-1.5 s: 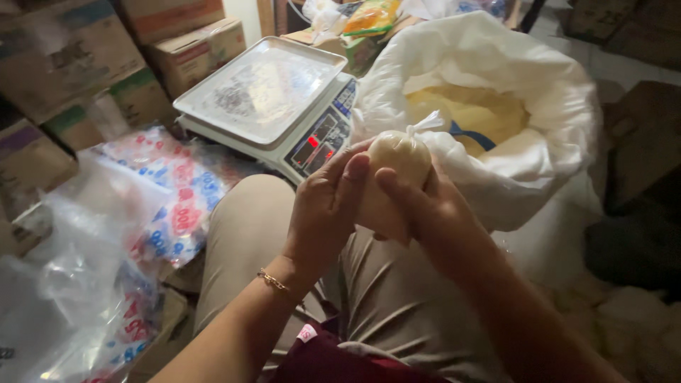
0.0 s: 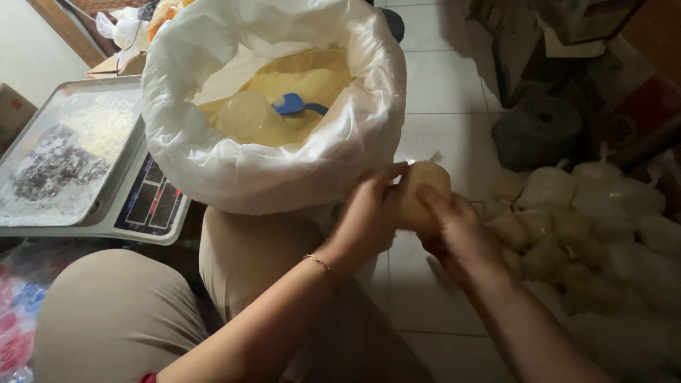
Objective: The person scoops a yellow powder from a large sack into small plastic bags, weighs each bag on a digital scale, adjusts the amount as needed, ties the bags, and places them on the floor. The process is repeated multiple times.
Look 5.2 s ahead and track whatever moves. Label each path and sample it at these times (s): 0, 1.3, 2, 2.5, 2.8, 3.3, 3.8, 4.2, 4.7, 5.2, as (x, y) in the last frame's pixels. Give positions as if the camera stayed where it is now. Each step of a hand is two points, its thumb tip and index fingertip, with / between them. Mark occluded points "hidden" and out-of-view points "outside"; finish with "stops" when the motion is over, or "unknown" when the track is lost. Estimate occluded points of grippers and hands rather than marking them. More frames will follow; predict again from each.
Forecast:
tied small bag of yellow powder: (422, 197) (433, 199) (418, 207) (407, 214) (399, 218) (399, 218) hidden hidden hidden hidden
thin red and blue printed plastic wrapper: (16, 319) (16, 319) (16, 319) (16, 319) (16, 319) (16, 319) (16, 319) (16, 319) (16, 319) outside
left hand: (400, 195)/(405, 172) (407, 212)/(401, 181) (382, 198)/(394, 172) (264, 196)/(275, 176) (165, 220)/(175, 200) (42, 289)/(51, 270) (24, 357)/(7, 345) (15, 366)/outside outside outside
right hand: (430, 191)/(422, 197) (443, 210)/(434, 208) (401, 170)/(395, 154) (318, 168)/(316, 152) (255, 185)/(254, 169) (169, 219)/(164, 203) (61, 275)/(51, 270) (25, 304)/(14, 304) (28, 289)/(21, 268) outside

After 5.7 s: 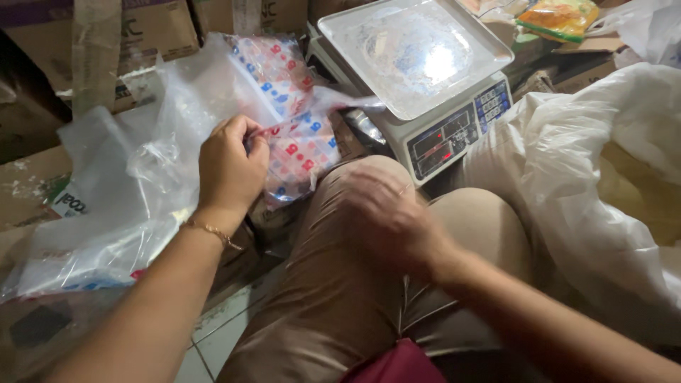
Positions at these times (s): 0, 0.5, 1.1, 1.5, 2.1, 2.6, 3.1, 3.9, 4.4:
thin red and blue printed plastic wrapper: (298, 112) (243, 60) (292, 136) stops
large clear plastic bag: (122, 170) (122, 170) (122, 170) (122, 170) (139, 170) (141, 150) (155, 166) (165, 178) (120, 170)
loose translucent plastic bag: (208, 90) (208, 90) (208, 90) (208, 90) (208, 90) (208, 90) (208, 90) (208, 90) (222, 90)
left hand: (263, 130)/(257, 135) (211, 121)/(216, 129) (257, 217)/(248, 178) (38, 277)/(6, 257) (140, 220)/(116, 189) (90, 191)/(85, 193) (156, 169)/(123, 124) (115, 135)/(155, 116) (248, 141)/(230, 131)
right hand: (373, 209)/(355, 181) (336, 163)/(331, 147) (381, 161)/(373, 148) (344, 174)/(339, 166) (341, 179)/(335, 174) (348, 180)/(339, 173) (347, 179)/(340, 173) (323, 176)/(319, 160) (325, 175)/(321, 167)

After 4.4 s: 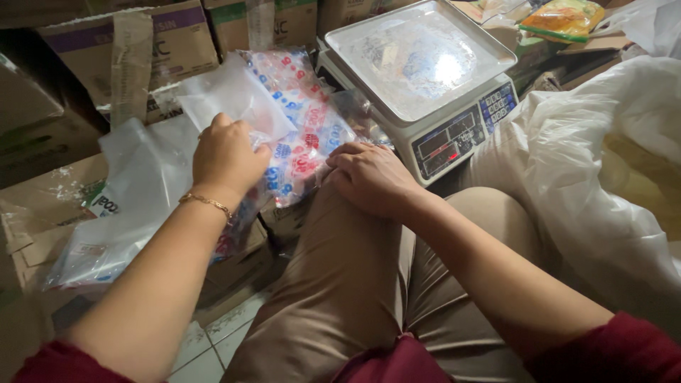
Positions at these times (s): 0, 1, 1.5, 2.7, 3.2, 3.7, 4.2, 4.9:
digital scale with metal tray: (426, 83) (426, 83) (426, 83) (426, 83) (416, 88) (420, 99) (453, 106) (458, 117)
thin red and blue printed plastic wrapper: (306, 138) (306, 138) (348, 132) (290, 96) (286, 102) (284, 115) stops
loose translucent plastic bag: (236, 103) (232, 89) (226, 118) (226, 118) (226, 118) (226, 118) (226, 118) hidden
left hand: (263, 148)/(245, 139) (245, 116)/(225, 92) (328, 137)/(339, 114) (346, 143)/(343, 132) (343, 142)/(342, 139) (358, 154)/(354, 154) (377, 151)/(373, 150) (376, 149)/(373, 144)
right hand: (334, 176)/(331, 169) (331, 177)/(326, 159) (395, 186)/(399, 172) (435, 162)/(422, 157) (439, 158)/(423, 161) (443, 153)/(420, 151) (467, 140)/(449, 131) (481, 141)/(456, 133)

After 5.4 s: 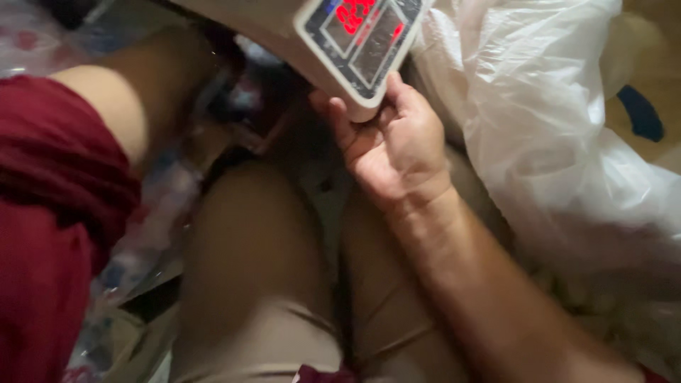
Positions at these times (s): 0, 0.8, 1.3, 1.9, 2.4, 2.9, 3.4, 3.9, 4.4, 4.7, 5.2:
digital scale with metal tray: (335, 37) outside outside outside (276, 1) stops
red and blue printed pack of plastic bags: hidden (168, 92) outside (14, 137) outside outside outside outside outside outside outside
small clear plastic bag: hidden hidden hidden hidden hidden hidden hidden hidden (211, 160) (225, 164) (235, 162)
left hand: (271, 82)/(276, 67) (102, 73)/(117, 69) outside outside outside outside/(32, 82) (42, 162)/(54, 138) outside/(25, 151) (135, 233)/(128, 185) (119, 231)/(111, 194) (105, 212)/(88, 202)
right hand: (392, 69)/(349, 60) (393, 74)/(365, 59) (361, 112)/(328, 100) (342, 129)/(308, 132) (325, 157)/(313, 167) (89, 136)/(114, 103) (209, 122)/(206, 114) (201, 158)/(214, 172) (232, 160)/(244, 131) (260, 158)/(272, 131) (308, 139)/(309, 139)

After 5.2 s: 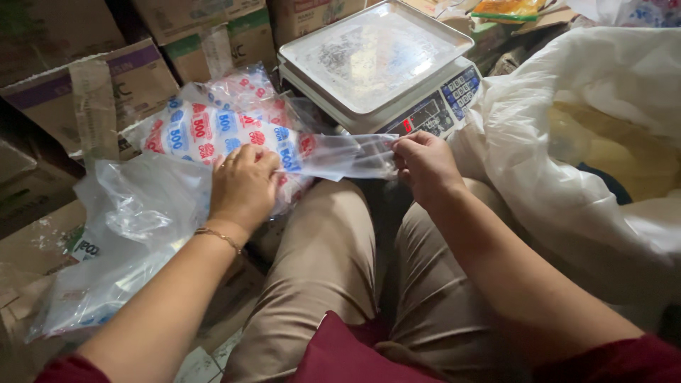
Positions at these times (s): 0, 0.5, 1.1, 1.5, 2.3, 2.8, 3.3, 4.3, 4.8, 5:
small clear plastic bag: (349, 156) (351, 161) (409, 145) (352, 205) (324, 206) (342, 196) (431, 172) (417, 156) (439, 151) (444, 170)
left hand: (281, 176)/(275, 168) (348, 196)/(338, 132) (402, 165)/(392, 99) (365, 191)/(370, 190) (341, 186)/(337, 186) (354, 149)/(350, 156) (445, 128)/(437, 142) (437, 91)/(427, 106) (427, 115)/(413, 124) (437, 134)/(452, 131)
right hand: (395, 143)/(395, 143) (374, 147)/(372, 151) (452, 131)/(448, 127) (417, 168)/(414, 163) (386, 167)/(387, 175) (402, 176)/(390, 189) (480, 140)/(464, 145) (427, 115)/(444, 125) (472, 124)/(477, 110) (474, 146)/(449, 133)

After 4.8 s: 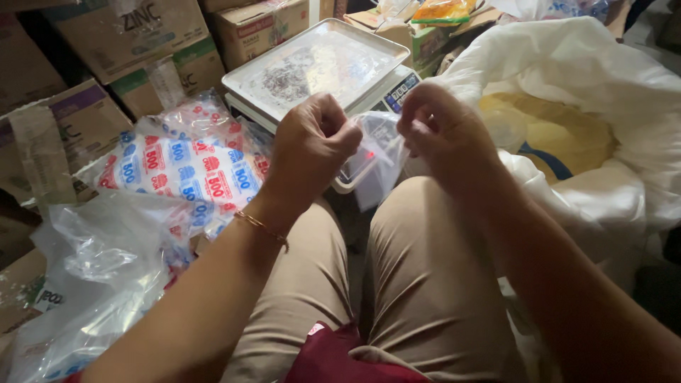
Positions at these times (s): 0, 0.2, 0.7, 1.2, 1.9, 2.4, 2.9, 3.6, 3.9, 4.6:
small clear plastic bag: (375, 157) (381, 174) (385, 200) (386, 193) (382, 191) (418, 104) (538, 64) (517, 118) (510, 115) (509, 112)
clear plastic cup: (507, 128) (507, 128) (491, 117) (551, 132) (504, 118) (511, 113) (593, 110) (613, 99) (605, 84) (623, 38)
left hand: (357, 126)/(346, 136) (366, 143)/(379, 139) (379, 172)/(387, 166) (372, 164)/(385, 161) (369, 163)/(386, 158) (374, 78)/(404, 63) (523, 18)/(534, 14) (519, 99)/(517, 94) (516, 95)/(525, 81) (508, 84)/(512, 78)
right hand: (400, 128)/(401, 116) (407, 148)/(383, 139) (488, 144)/(491, 98) (557, 153)/(585, 112) (505, 141)/(508, 130) (512, 134)/(504, 135) (609, 126)/(587, 123) (668, 94)/outside (643, 73)/(677, 22) (668, 27)/outside

